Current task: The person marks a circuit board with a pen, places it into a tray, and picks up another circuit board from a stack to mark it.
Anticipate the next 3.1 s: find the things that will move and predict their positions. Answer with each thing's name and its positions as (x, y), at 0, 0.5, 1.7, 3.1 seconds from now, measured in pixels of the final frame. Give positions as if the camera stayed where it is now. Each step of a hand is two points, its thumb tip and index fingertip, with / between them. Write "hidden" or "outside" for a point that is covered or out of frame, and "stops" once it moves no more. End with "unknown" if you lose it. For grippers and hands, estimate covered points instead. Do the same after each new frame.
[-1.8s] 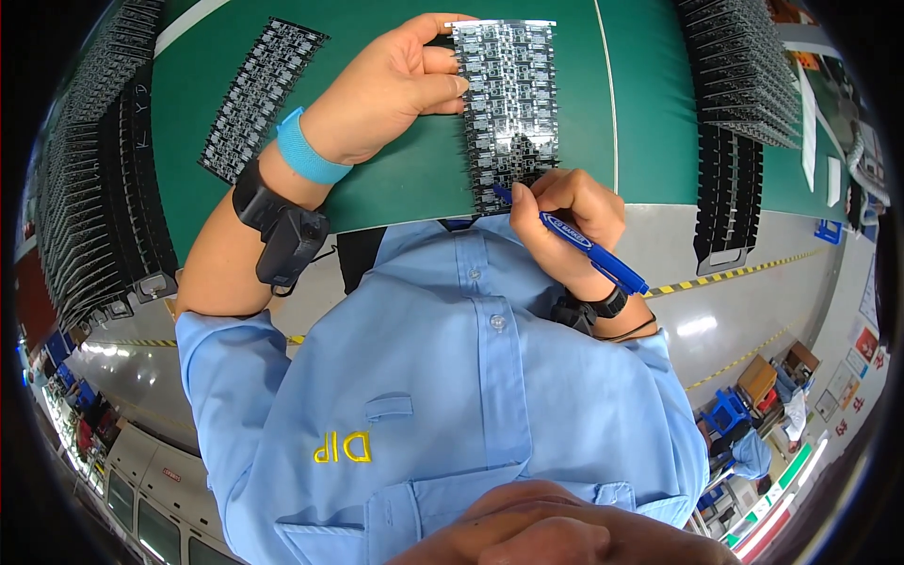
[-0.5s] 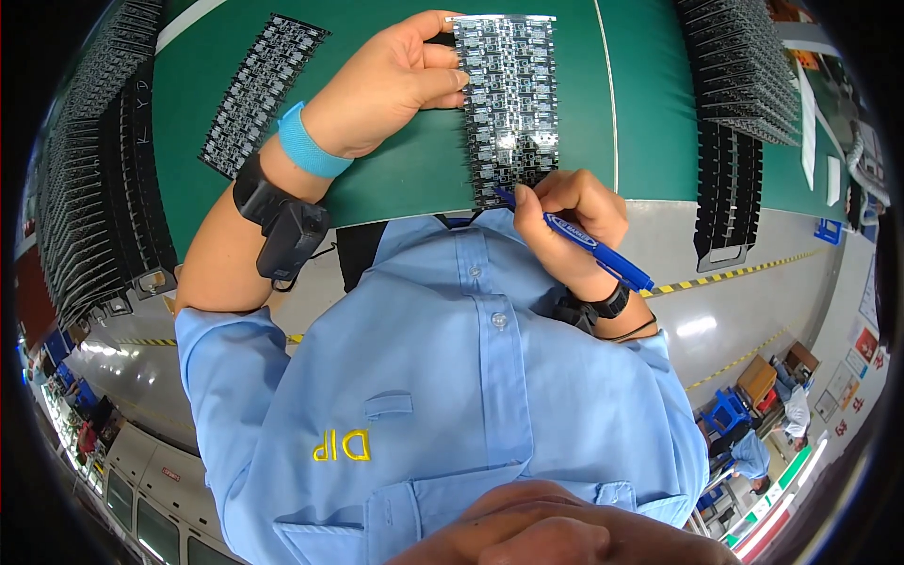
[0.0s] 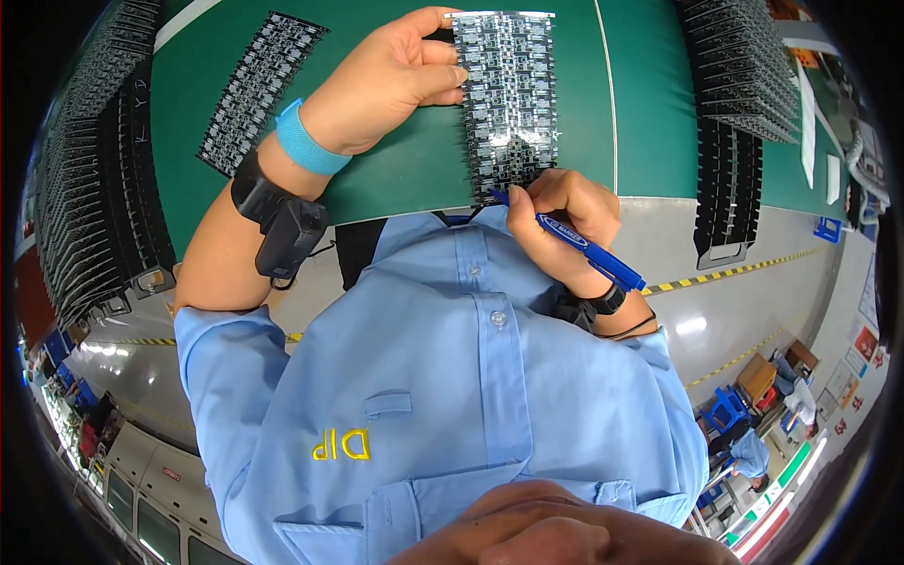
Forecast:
blue marker pen: (572, 239) hidden (623, 236) (623, 238)

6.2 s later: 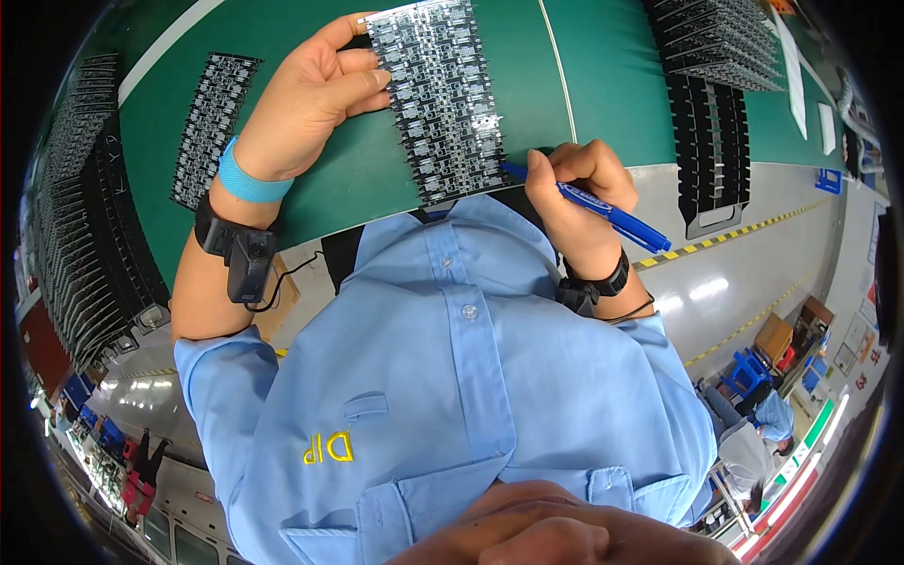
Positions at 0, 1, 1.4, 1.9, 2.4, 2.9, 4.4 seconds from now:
black circuit board panel: hidden (442, 101) (442, 103) (441, 105) (443, 112) (445, 120) (451, 132)
blue marker pen: (589, 205) (587, 185) (597, 185) (585, 177) stops
right hand: (527, 157)/(563, 182) (523, 134)/(559, 162) (531, 136)/(567, 161) (524, 127)/(559, 152) stops

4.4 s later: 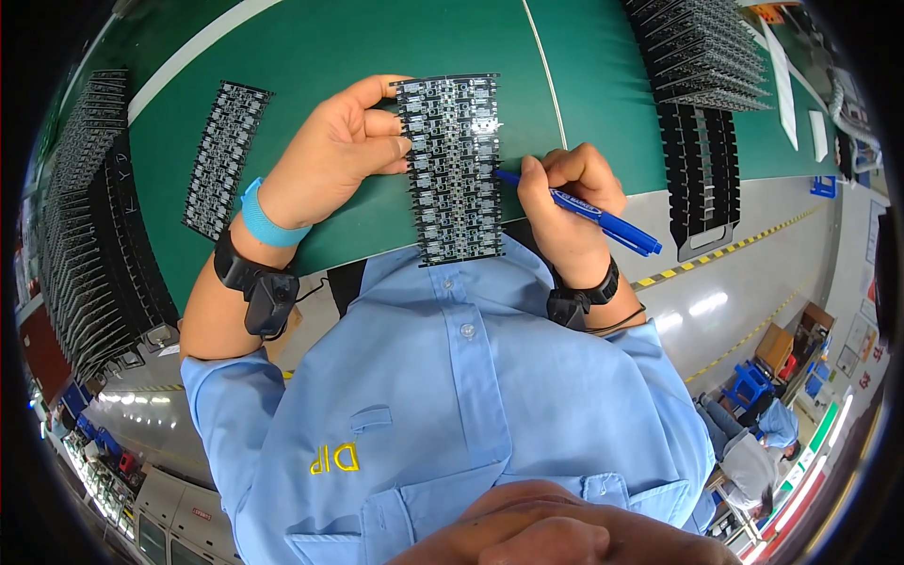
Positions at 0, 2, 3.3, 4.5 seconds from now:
black circuit board panel: (453, 168) hidden (457, 183) (458, 192)

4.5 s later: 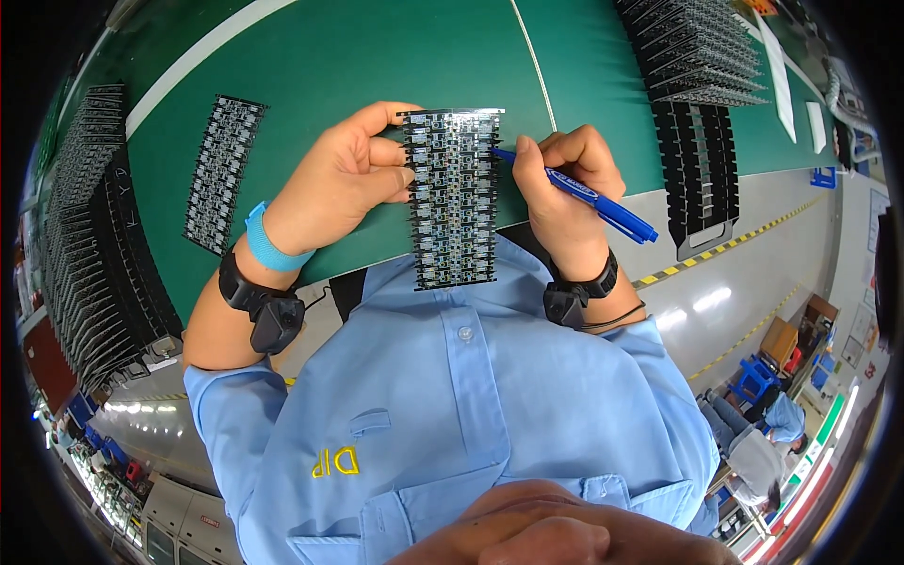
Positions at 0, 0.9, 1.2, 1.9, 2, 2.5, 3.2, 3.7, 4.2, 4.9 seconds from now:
black circuit board panel: (453, 199) (455, 199) (454, 199) (452, 195) (455, 194) (505, 132) (559, 117) stops
blue marker pen: hidden (583, 178) (590, 178) (610, 179) (614, 192) (589, 189) (562, 208) (550, 173) (565, 175) (505, 185)
black circuit board panel: (222, 174) (222, 174) (222, 174) (222, 174) (222, 174) (222, 174) (233, 166) (426, 160) (445, 201) (446, 200)
left hand: (409, 174)/(437, 115) (410, 175)/(438, 115) (408, 175)/(439, 115) (406, 173)/(434, 117) (409, 164)/(431, 107) (392, 150)/(395, 62) (236, 174)/(185, 137) (382, 162)/(374, 91) (423, 176)/(435, 123) (421, 182)/(436, 136)

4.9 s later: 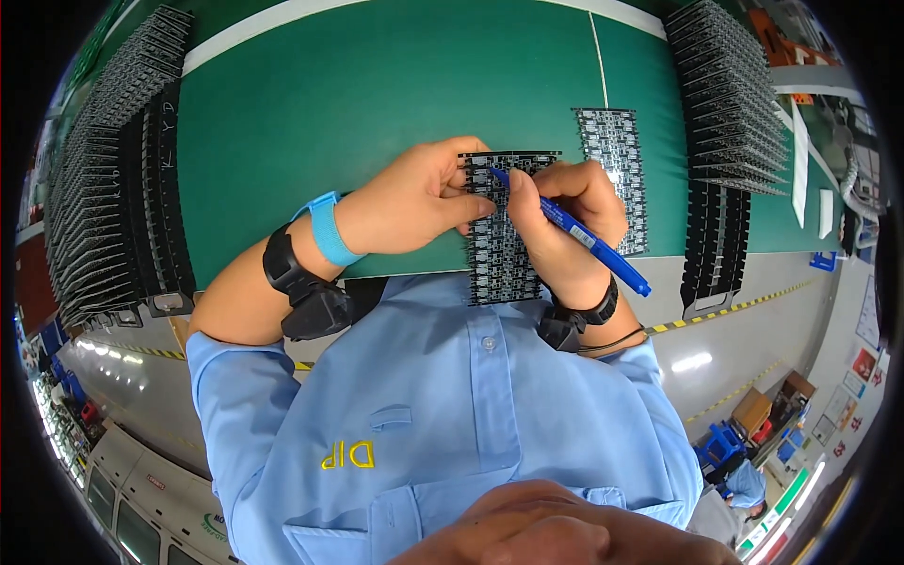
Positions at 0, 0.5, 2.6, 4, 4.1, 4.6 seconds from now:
left hand: (491, 206)/(511, 167) (492, 199)/(511, 165) (490, 203)/(508, 165) (475, 202)/(513, 159) stops

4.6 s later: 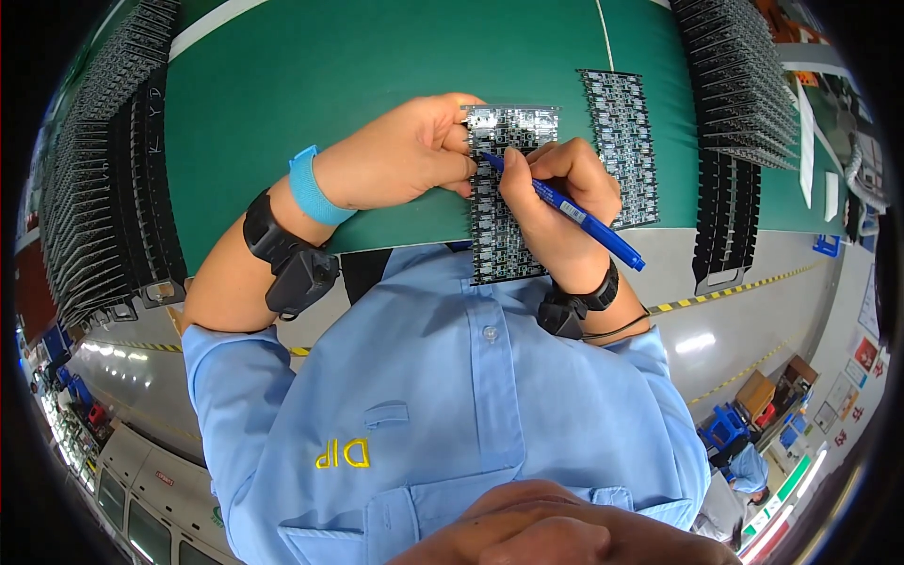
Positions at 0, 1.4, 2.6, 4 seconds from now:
left hand: (473, 169)/(511, 123) (479, 165)/(513, 130) (476, 167)/(516, 123) (477, 149)/(509, 102)

